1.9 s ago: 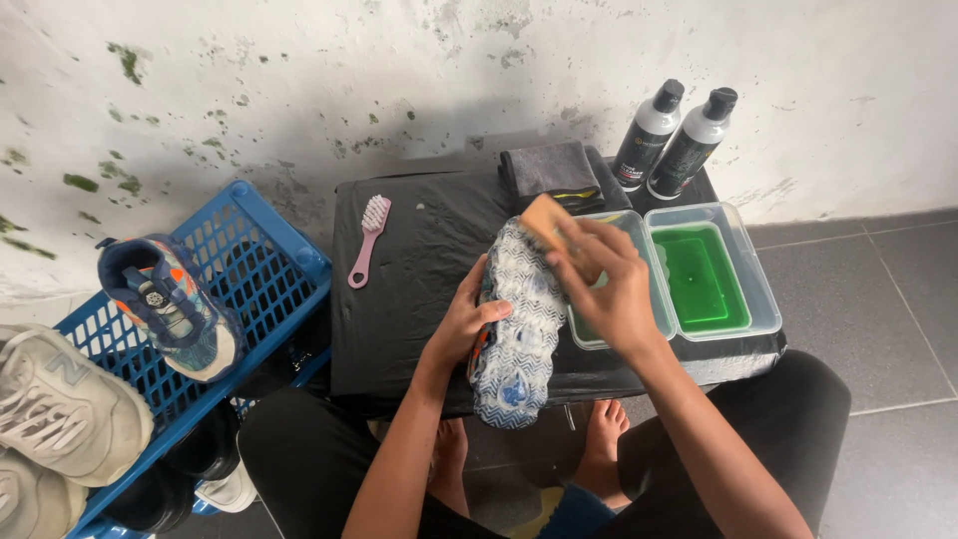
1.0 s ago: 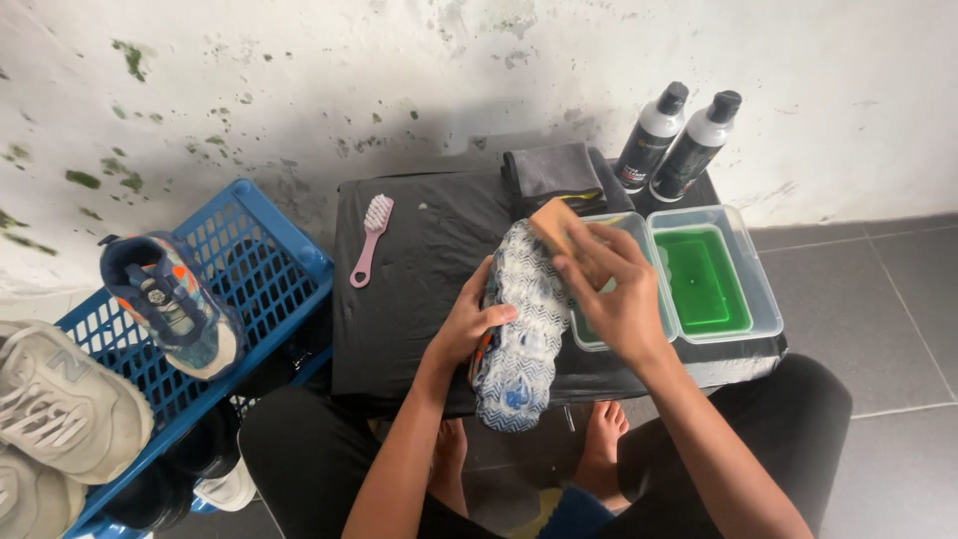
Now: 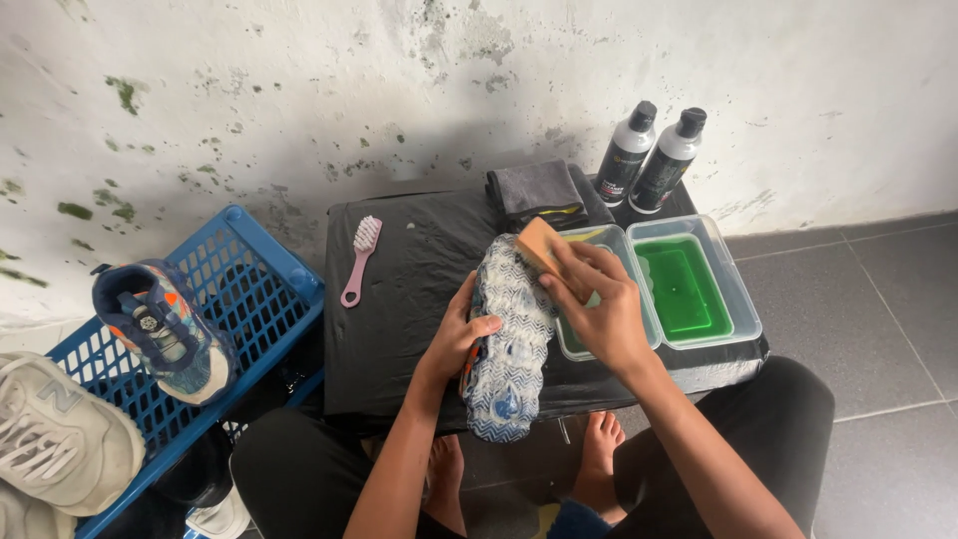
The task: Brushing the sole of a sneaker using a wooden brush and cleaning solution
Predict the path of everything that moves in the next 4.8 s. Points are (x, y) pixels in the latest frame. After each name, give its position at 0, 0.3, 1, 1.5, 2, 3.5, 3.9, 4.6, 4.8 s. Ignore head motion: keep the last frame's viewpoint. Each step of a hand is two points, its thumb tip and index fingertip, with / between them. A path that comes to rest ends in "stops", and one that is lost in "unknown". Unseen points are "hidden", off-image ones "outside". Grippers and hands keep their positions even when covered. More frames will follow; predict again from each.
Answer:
blue and orange patterned sneaker: (507, 340) (505, 339) (507, 339) (504, 332) (471, 325) (477, 331) stops
wooden scrub brush: (552, 258) (525, 286) (539, 282) (558, 268) (550, 285) (566, 254) (568, 252) (545, 258) (530, 284)
left hand: (517, 322)/(492, 263) (515, 321)/(489, 262) (509, 322)/(496, 265) (506, 307)/(496, 253) (412, 283)/(480, 269) (450, 280)/(516, 297) (450, 276)/(515, 291) (452, 276)/(518, 291) (456, 272)/(519, 291)
right hand: (541, 284)/(550, 249) (522, 309)/(527, 271) (530, 309)/(538, 273) (557, 290)/(561, 253) (545, 303)/(554, 260) (552, 277)/(571, 241) (557, 268)/(575, 238) (538, 283)/(554, 238) (526, 317)/(537, 268)

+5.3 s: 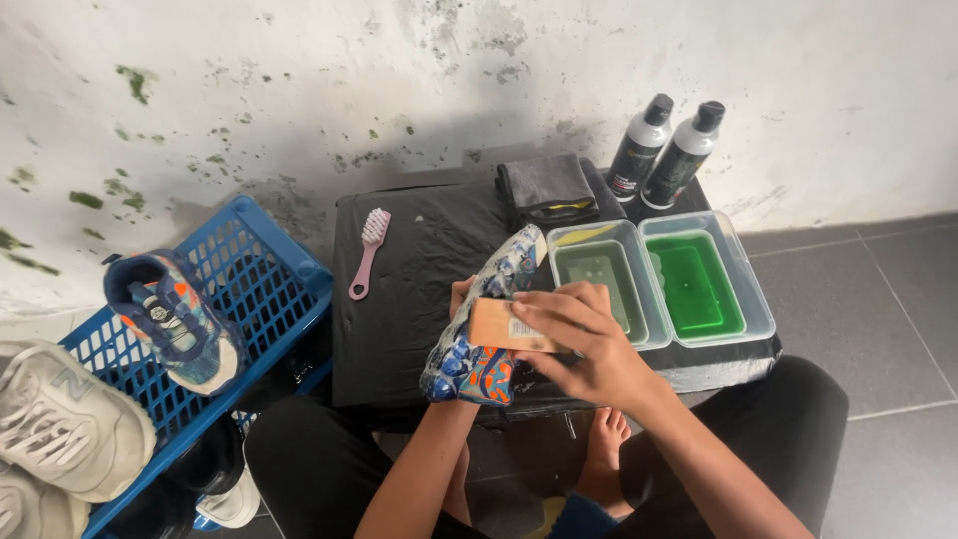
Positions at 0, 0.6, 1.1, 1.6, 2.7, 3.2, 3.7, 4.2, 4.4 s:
wooden scrub brush: (516, 326) (543, 304) (532, 320) (509, 358) (518, 353) (505, 373) (550, 311) (537, 356) (555, 329)
left hand: (464, 261)/(536, 284) (473, 270)/(519, 281) (468, 265)/(527, 278) (471, 272)/(522, 276) (477, 259)/(541, 278) (472, 277)/(535, 288) (478, 270)/(527, 269) (455, 250)/(501, 255) (483, 260)/(463, 227)
right hand: (520, 345)/(519, 305) (537, 335)/(534, 291) (530, 351)/(527, 308) (514, 381)/(506, 336) (520, 373)/(518, 328) (514, 391)/(507, 356) (546, 336)/(551, 294) (534, 379)/(534, 331) (541, 354)/(546, 307)

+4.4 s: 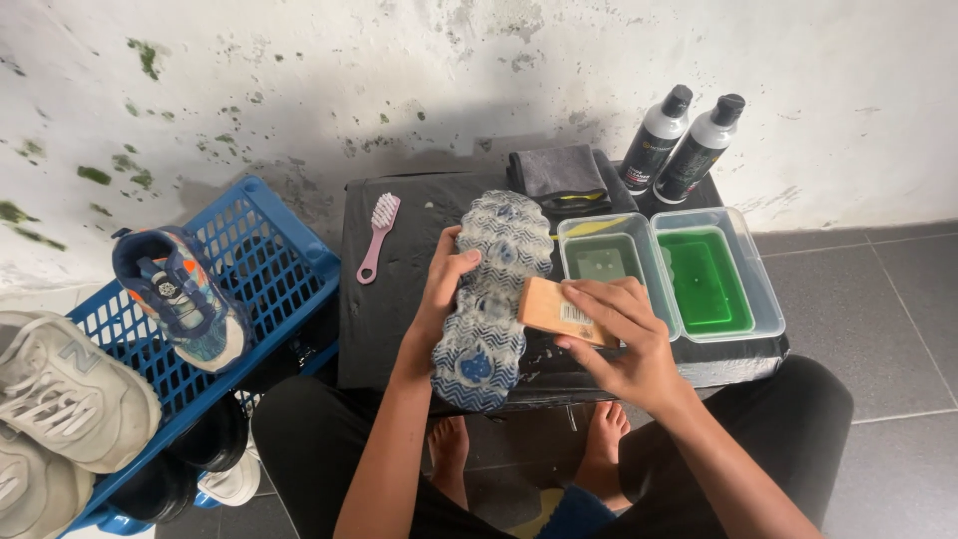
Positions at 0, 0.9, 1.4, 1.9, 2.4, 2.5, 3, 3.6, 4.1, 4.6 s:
blue and orange patterned sneaker: (491, 301) (495, 314) (506, 335) (513, 350) (513, 358) (517, 359) (516, 359) (511, 355) (511, 351) (515, 344)
wooden scrub brush: (569, 313) (581, 295) (603, 280) (607, 286) (596, 295) (614, 273) (620, 272) (586, 306) (590, 304) (612, 280)
left hand: (496, 242)/(474, 209) (479, 281)/(487, 240) (515, 295)/(514, 249) (523, 313)/(530, 270) (526, 319)/(536, 276) (526, 319)/(536, 277) (525, 321)/(539, 278) (528, 316)/(538, 273) (524, 313)/(534, 269) (522, 309)/(528, 266)
right hand: (554, 339)/(560, 291) (572, 319)/(585, 277) (587, 304)/(605, 262) (590, 305)/(608, 258) (583, 315)/(599, 266) (597, 297)/(617, 252) (601, 292)/(622, 249) (575, 326)/(591, 281) (579, 318)/(597, 271) (598, 299)/(617, 259)

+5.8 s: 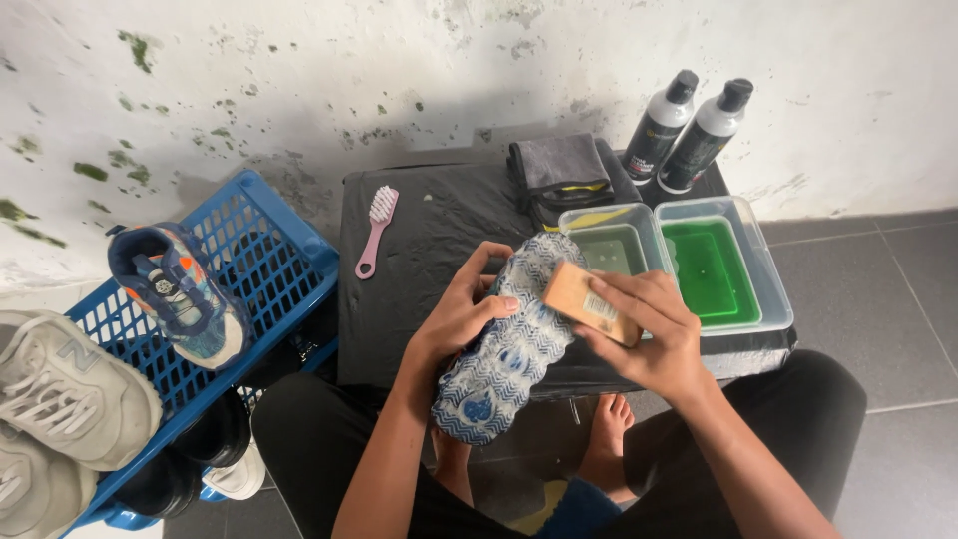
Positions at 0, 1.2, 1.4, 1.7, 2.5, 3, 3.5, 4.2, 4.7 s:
blue and orange patterned sneaker: (506, 338) (509, 340) (508, 339) (496, 294) (529, 266) (489, 249) (493, 265) (502, 258) (511, 256)
wooden scrub brush: (593, 305) (599, 279) (608, 279) (597, 301) (596, 246) (597, 249) (581, 261) (577, 266) (586, 259)
left hand: (515, 298)/(519, 255) (519, 302)/(522, 259) (518, 298)/(521, 255) (478, 232)/(494, 222) (503, 255)/(498, 221) (487, 272)/(465, 228) (458, 270)/(476, 257) (475, 300)/(477, 228) (491, 302)/(475, 224)
right hand: (584, 316)/(595, 275) (585, 295)/(605, 254) (592, 297)/(615, 252) (602, 300)/(606, 252) (567, 256)/(609, 211) (573, 259)/(610, 214) (561, 273)/(591, 222) (556, 275)/(586, 226) (564, 269)/(591, 217)

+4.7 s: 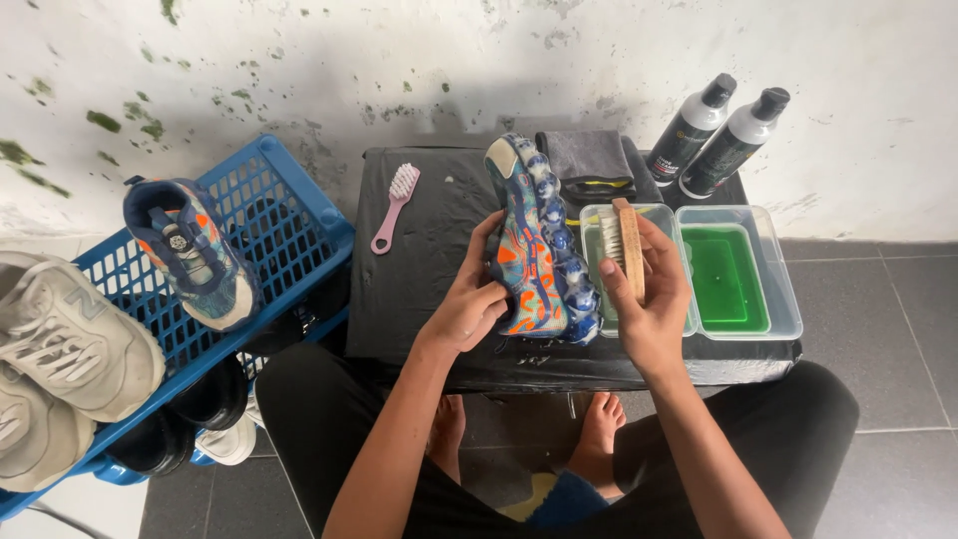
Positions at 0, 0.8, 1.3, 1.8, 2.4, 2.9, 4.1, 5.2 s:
blue and orange patterned sneaker: (539, 246) (530, 249) (527, 279) (527, 288) (535, 300) (552, 306) (564, 318) (550, 299)
wooden scrub brush: (623, 253) (585, 271) (567, 272) (602, 238) (608, 256) (631, 234) (630, 237) (635, 242)
left hand: (515, 290)/(505, 210) (505, 276)/(512, 229) (508, 286)/(513, 254) (519, 293)/(523, 268) (525, 301)/(536, 274) (537, 314)/(552, 285) (541, 331)/(562, 295) (533, 301)/(544, 277)
right hand: (599, 261)/(631, 212) (568, 289)/(585, 233) (562, 286)/(571, 230) (593, 266)/(621, 213) (599, 268)/(626, 225) (612, 249)/(637, 207) (629, 249)/(639, 215) (616, 261)/(635, 223)

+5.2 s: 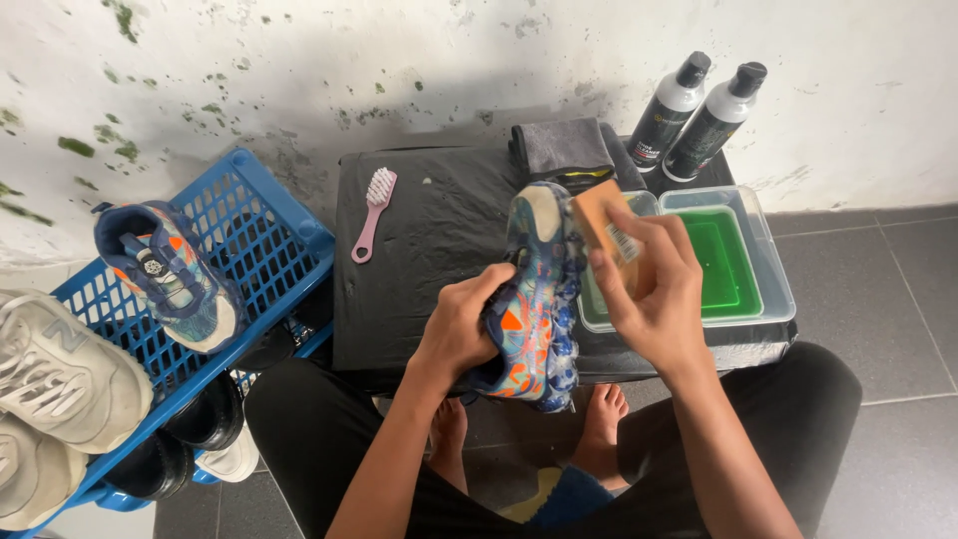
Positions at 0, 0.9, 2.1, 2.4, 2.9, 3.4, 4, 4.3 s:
blue and orange patterned sneaker: (530, 299) (522, 297) (513, 292) (512, 289) (507, 281) (510, 283) (515, 291) (516, 300)
wooden scrub brush: (611, 235) (599, 257) (582, 297) (588, 284) (580, 302) (584, 266) (578, 299) (596, 256)
left hand: (513, 302)/(522, 277) (516, 289)/(514, 272) (510, 281)/(503, 265) (502, 275)/(499, 261) (496, 272)/(492, 255) (500, 275)/(496, 257) (511, 283)/(504, 265) (508, 288)/(507, 269)
right hand: (593, 256)/(610, 215) (586, 281)/(591, 235) (582, 327)/(570, 286) (585, 321)/(576, 275) (581, 333)/(571, 290) (575, 305)/(578, 259) (576, 331)/(567, 291) (582, 296)/(587, 245)

